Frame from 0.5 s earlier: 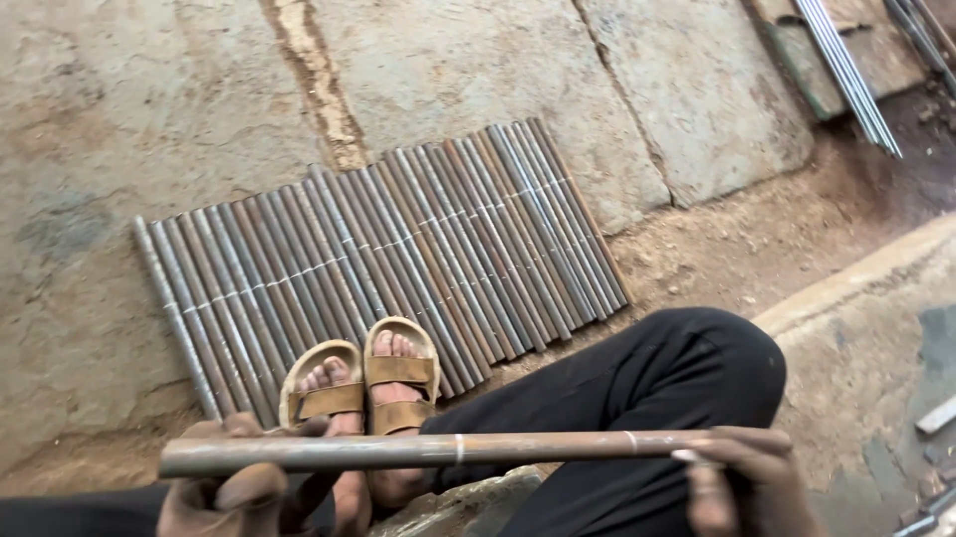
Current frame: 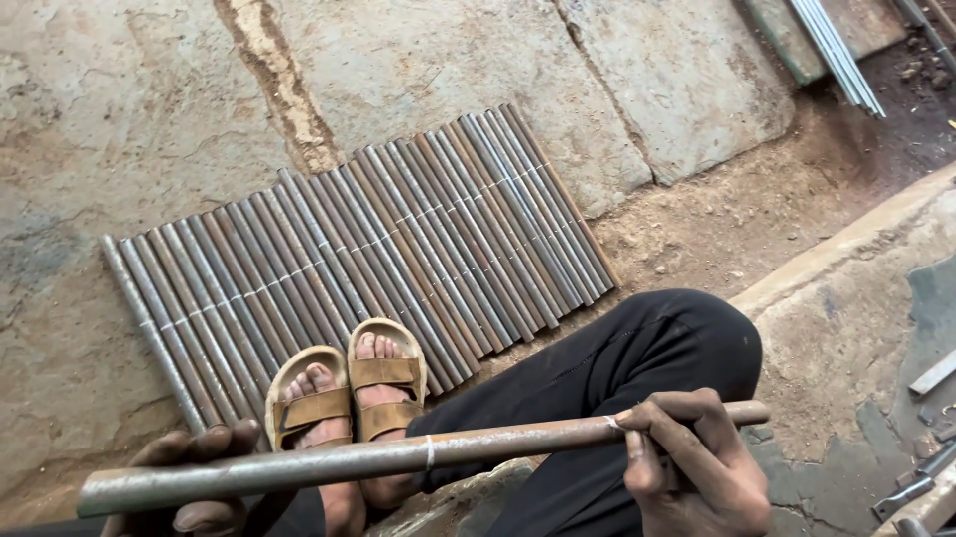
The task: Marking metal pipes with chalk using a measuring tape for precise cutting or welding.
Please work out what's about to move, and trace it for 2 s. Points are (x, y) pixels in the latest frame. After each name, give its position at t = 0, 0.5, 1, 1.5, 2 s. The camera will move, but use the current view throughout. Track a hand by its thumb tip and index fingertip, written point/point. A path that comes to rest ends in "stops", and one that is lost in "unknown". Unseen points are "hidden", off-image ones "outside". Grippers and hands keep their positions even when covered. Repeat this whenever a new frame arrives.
rusty metal pipe with chalk marks: (433, 452) (417, 462) (413, 465) (413, 461) (417, 468)
small white chalk piece: (617, 425) (603, 435) (603, 439) (602, 440) (611, 443)
left hand: (165, 477)/(187, 447) (136, 481)/(176, 464) (112, 521)/(158, 490) (167, 490)/(196, 429) (296, 493)/(210, 457)
right hand: (631, 429)/(632, 409) (629, 441)/(620, 418) (627, 437)/(622, 422) (621, 441)/(614, 428) (629, 440)/(623, 423)

